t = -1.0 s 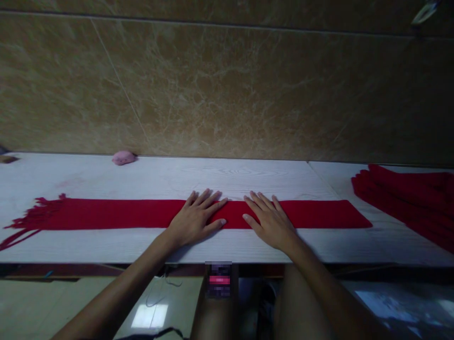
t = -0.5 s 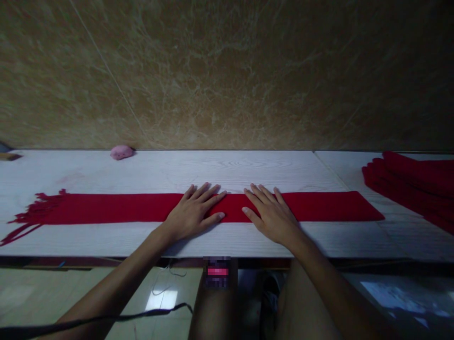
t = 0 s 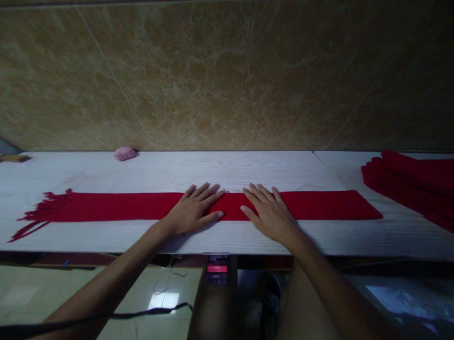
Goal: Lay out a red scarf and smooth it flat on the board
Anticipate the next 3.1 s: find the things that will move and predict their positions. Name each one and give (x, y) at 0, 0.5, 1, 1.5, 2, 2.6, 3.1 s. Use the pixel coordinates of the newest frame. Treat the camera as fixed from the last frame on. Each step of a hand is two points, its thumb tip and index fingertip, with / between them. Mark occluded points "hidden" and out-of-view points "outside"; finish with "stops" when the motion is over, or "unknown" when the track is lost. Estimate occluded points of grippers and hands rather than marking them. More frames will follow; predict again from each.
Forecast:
red fringed scarf: (213, 207) (219, 206) (219, 206) (219, 207) (219, 207) (222, 205) (218, 205)
left hand: (223, 215)/(224, 192) (234, 205)/(234, 189) (234, 209)/(234, 191) stops
right hand: (242, 208)/(242, 190) (239, 203)/(237, 188) (236, 203)/(234, 188) stops

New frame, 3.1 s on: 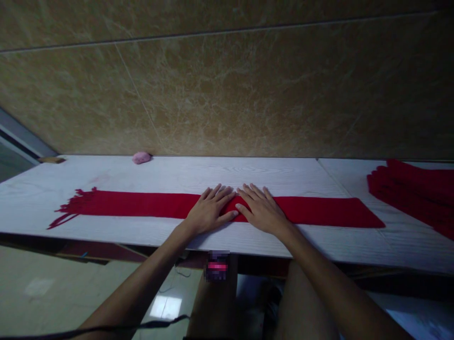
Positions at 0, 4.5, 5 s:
red fringed scarf: (221, 207) (215, 206) (217, 194)
left hand: (237, 214)/(235, 193) (118, 227)/(136, 204) (131, 204)/(145, 191)
right hand: (238, 206)/(237, 190) (319, 213)/(324, 198) (311, 198)/(316, 185)

